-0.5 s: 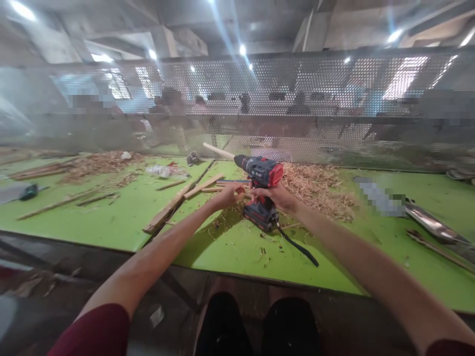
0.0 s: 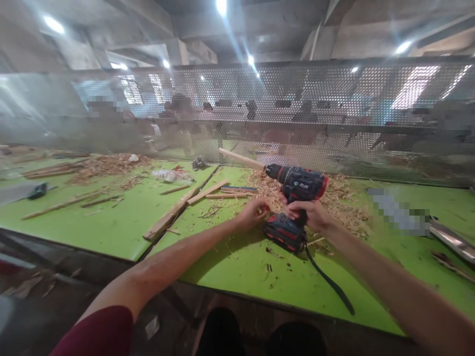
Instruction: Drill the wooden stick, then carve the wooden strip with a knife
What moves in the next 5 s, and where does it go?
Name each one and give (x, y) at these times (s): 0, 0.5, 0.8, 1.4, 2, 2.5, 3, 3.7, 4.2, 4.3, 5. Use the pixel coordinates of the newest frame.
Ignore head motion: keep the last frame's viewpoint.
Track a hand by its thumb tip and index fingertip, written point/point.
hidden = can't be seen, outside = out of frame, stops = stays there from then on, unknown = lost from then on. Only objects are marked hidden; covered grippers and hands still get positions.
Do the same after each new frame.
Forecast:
black and red cordless drill: (297, 196) (298, 196) (298, 198) (299, 199) (304, 202) (308, 206) (311, 207) (309, 206) (306, 207) (307, 206) (305, 203)
left hand: (266, 212)/(270, 214) (278, 215)/(282, 216) (277, 218)/(283, 218) (279, 253)/(288, 215) (280, 247)/(286, 216) (280, 248)/(288, 215) (282, 248)/(289, 214) (282, 250)/(290, 214) (279, 249)/(289, 217) (277, 232)/(284, 214) (214, 139)/(228, 137)
right hand: (285, 206)/(284, 202) (284, 206)/(286, 206) (284, 208)/(286, 209) (285, 208)/(286, 206) (288, 211)/(289, 208) (287, 216)/(298, 223) unknown

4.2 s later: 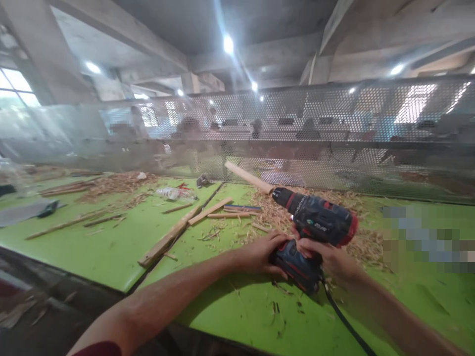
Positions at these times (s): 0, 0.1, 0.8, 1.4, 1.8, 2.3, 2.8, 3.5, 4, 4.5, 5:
black and red cordless drill: (314, 229) (314, 229) (313, 226) (306, 230) (305, 232) (305, 235) (306, 232) (306, 230) (304, 226) stops
left hand: (286, 280)/(296, 240) (282, 260)/(289, 237) (216, 158)/(230, 156) (226, 161)/(219, 168) (223, 161)/(216, 171) (223, 160)/(215, 169) (218, 161)/(214, 167) (214, 158)/(213, 166) (219, 158)/(215, 168) (222, 159)/(218, 167) (223, 157)/(218, 167)
right hand: (295, 238)/(307, 248) (295, 238)/(303, 247) (295, 236)/(294, 234) (291, 242)/(289, 238) (292, 245)/(288, 239) (290, 245)/(288, 239) (288, 242)/(289, 244) (289, 240)/(290, 241) (289, 238)/(289, 237) (291, 236)/(295, 247) (289, 234)/(284, 235)

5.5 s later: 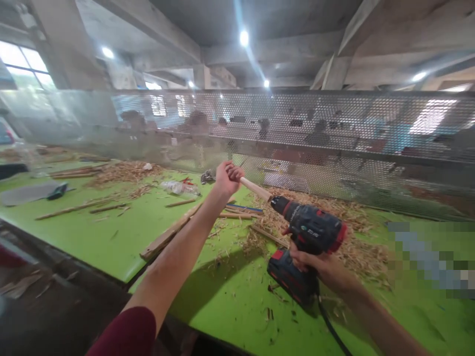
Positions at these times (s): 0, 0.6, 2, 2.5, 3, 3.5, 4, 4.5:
left hand: (233, 161)/(225, 171) (234, 161)/(228, 164) (240, 165)/(238, 166) (241, 165)/(240, 167) (237, 155)/(244, 167) (237, 154)/(251, 171) (231, 153)/(253, 168) (232, 151)/(253, 167)
right hand: (292, 249)/(297, 259) (295, 250)/(288, 243) (290, 251)/(290, 249) stops

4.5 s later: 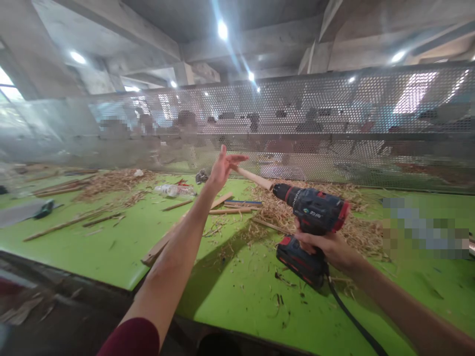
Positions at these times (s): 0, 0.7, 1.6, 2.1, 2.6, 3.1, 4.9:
black and red cordless drill: (314, 223) (314, 222) (311, 220) (313, 223) (309, 229) (309, 228) (317, 234)
pale wooden stick: (253, 179) (253, 179) (250, 183) (245, 183) (242, 187) (242, 187) (224, 200)
left hand: (223, 143)/(247, 158) (224, 146)/(246, 161) (257, 174)/(245, 189) (249, 173)/(235, 189) (247, 178)/(236, 193) (245, 177)/(237, 193) (234, 186)/(227, 204)

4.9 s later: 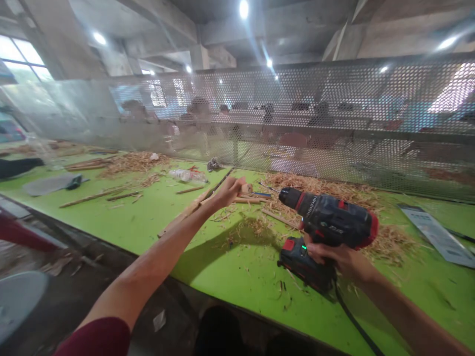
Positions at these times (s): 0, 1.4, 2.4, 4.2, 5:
pale wooden stick: (236, 189) (231, 190) (155, 146) (240, 198) (251, 188)
left hand: (247, 177)/(239, 193) (241, 177)/(242, 187) (146, 140)/(167, 142) (248, 202)/(243, 211) (255, 196)/(249, 205)
right hand: (306, 239)/(313, 251) (304, 242)/(306, 245) (303, 241)/(299, 243) (305, 239)/(300, 237) (306, 242)/(307, 247)

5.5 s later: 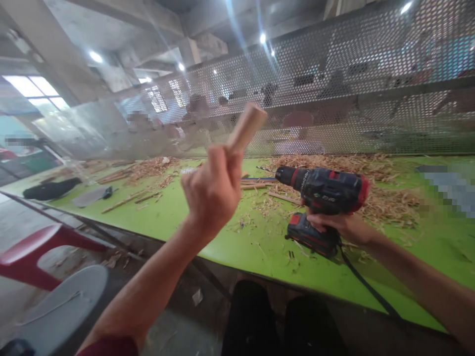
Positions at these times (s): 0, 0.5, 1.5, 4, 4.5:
black and red cordless drill: (325, 200) (324, 200) hidden (296, 125) hidden
pale wooden stick: (235, 146) (215, 153) (202, 182) (259, 188) (266, 191)
left hand: (244, 162)/(239, 171) (230, 166)/(228, 174) (208, 186)/(198, 199) (264, 185)/(265, 186) (266, 189)/(264, 193)

